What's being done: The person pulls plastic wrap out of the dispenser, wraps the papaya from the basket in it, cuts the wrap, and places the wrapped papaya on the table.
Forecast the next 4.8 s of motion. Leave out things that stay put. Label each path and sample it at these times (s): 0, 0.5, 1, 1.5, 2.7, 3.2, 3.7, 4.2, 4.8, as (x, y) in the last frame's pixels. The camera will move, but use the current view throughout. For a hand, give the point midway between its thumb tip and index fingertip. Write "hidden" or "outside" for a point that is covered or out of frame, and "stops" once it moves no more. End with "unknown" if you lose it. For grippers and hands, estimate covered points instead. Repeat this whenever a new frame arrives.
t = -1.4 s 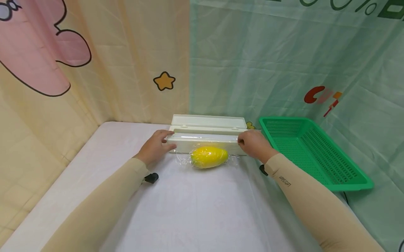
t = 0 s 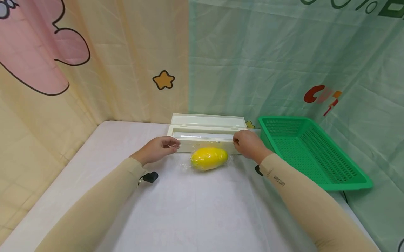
yellow papaya: (209, 159) (211, 164) (212, 165) (214, 170) stops
clear plastic wrap sheet: (208, 153) (210, 158) (211, 162) (213, 168) (217, 171) stops
left hand: (177, 148) (178, 153) (179, 156) (181, 170) (202, 177) (201, 174) (195, 170) stops
right hand: (235, 144) (238, 146) (240, 149) (242, 155) (245, 163) (246, 166) (246, 167) (244, 172) (241, 179)

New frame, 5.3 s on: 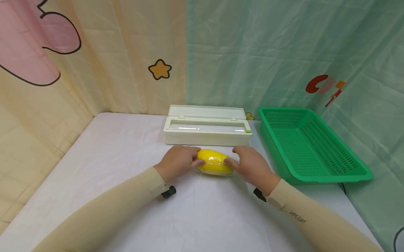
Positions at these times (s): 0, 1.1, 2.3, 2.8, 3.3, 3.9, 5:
yellow papaya: (215, 162) (214, 163) (210, 163) (210, 163) (203, 169) (201, 171) (199, 170)
clear plastic wrap sheet: (215, 163) (214, 164) (210, 163) (210, 164) (202, 174) (201, 175) (199, 175)
left hand: (198, 165) (205, 162) (201, 170) (205, 168) (200, 166) (199, 166) (191, 178)
right hand: (229, 161) (227, 163) (219, 158) (216, 155) (202, 158) (201, 159) (203, 177)

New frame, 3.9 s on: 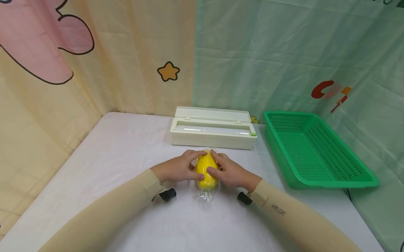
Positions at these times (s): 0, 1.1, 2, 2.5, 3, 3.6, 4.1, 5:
left hand: (204, 166) (197, 178) (196, 200) (197, 199) (198, 191) (199, 180) (201, 177) (203, 175)
right hand: (207, 160) (208, 178) (207, 175) (207, 175) (207, 175) (206, 178) (205, 180) (205, 173)

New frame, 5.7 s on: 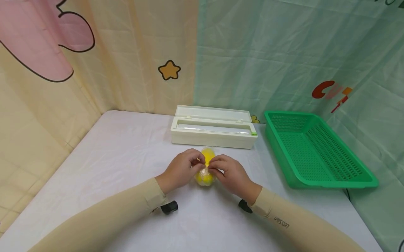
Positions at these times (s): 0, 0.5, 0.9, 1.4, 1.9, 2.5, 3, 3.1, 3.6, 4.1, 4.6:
yellow papaya: (206, 167) (206, 168) (206, 167) (207, 168) (207, 168) (207, 168) (207, 168) (207, 168) (206, 173) (206, 179) (207, 179)
clear plastic wrap sheet: (205, 170) (205, 170) (206, 170) (207, 171) (207, 170) (207, 170) (207, 170) (207, 170) (206, 176) (206, 181) (207, 180)
left hand: (204, 168) (199, 175) (202, 173) (205, 174) (207, 166) (206, 165) (207, 166) (207, 166) (206, 170) stops

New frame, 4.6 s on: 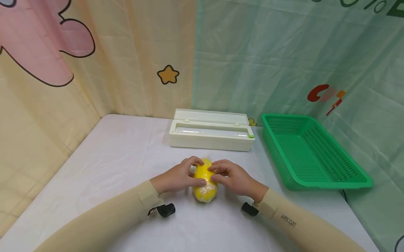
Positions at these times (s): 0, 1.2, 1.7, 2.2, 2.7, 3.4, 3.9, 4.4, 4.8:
left hand: (204, 174) (202, 157) (206, 153) (206, 153) (208, 164) (206, 166) (207, 177) (204, 180) (205, 177)
right hand: (209, 174) (209, 157) (208, 157) (207, 158) (209, 161) (206, 170) (206, 175) stops

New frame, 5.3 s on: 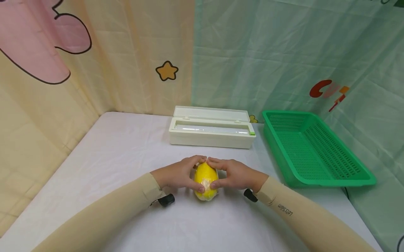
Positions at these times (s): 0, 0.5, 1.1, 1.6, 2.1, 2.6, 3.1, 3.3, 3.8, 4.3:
yellow papaya: (206, 181) (205, 180) (205, 181) (205, 181) (204, 181) (203, 180) (204, 179) (205, 177) (202, 176) (198, 176)
clear plastic wrap sheet: (206, 182) (205, 182) (205, 182) (205, 182) (204, 182) (203, 182) (203, 181) (205, 178) (202, 177) (198, 177)
left hand: (206, 175) (204, 175) (205, 173) (204, 174) (204, 175) (201, 174) (200, 175) (201, 174) (198, 172) (194, 176)

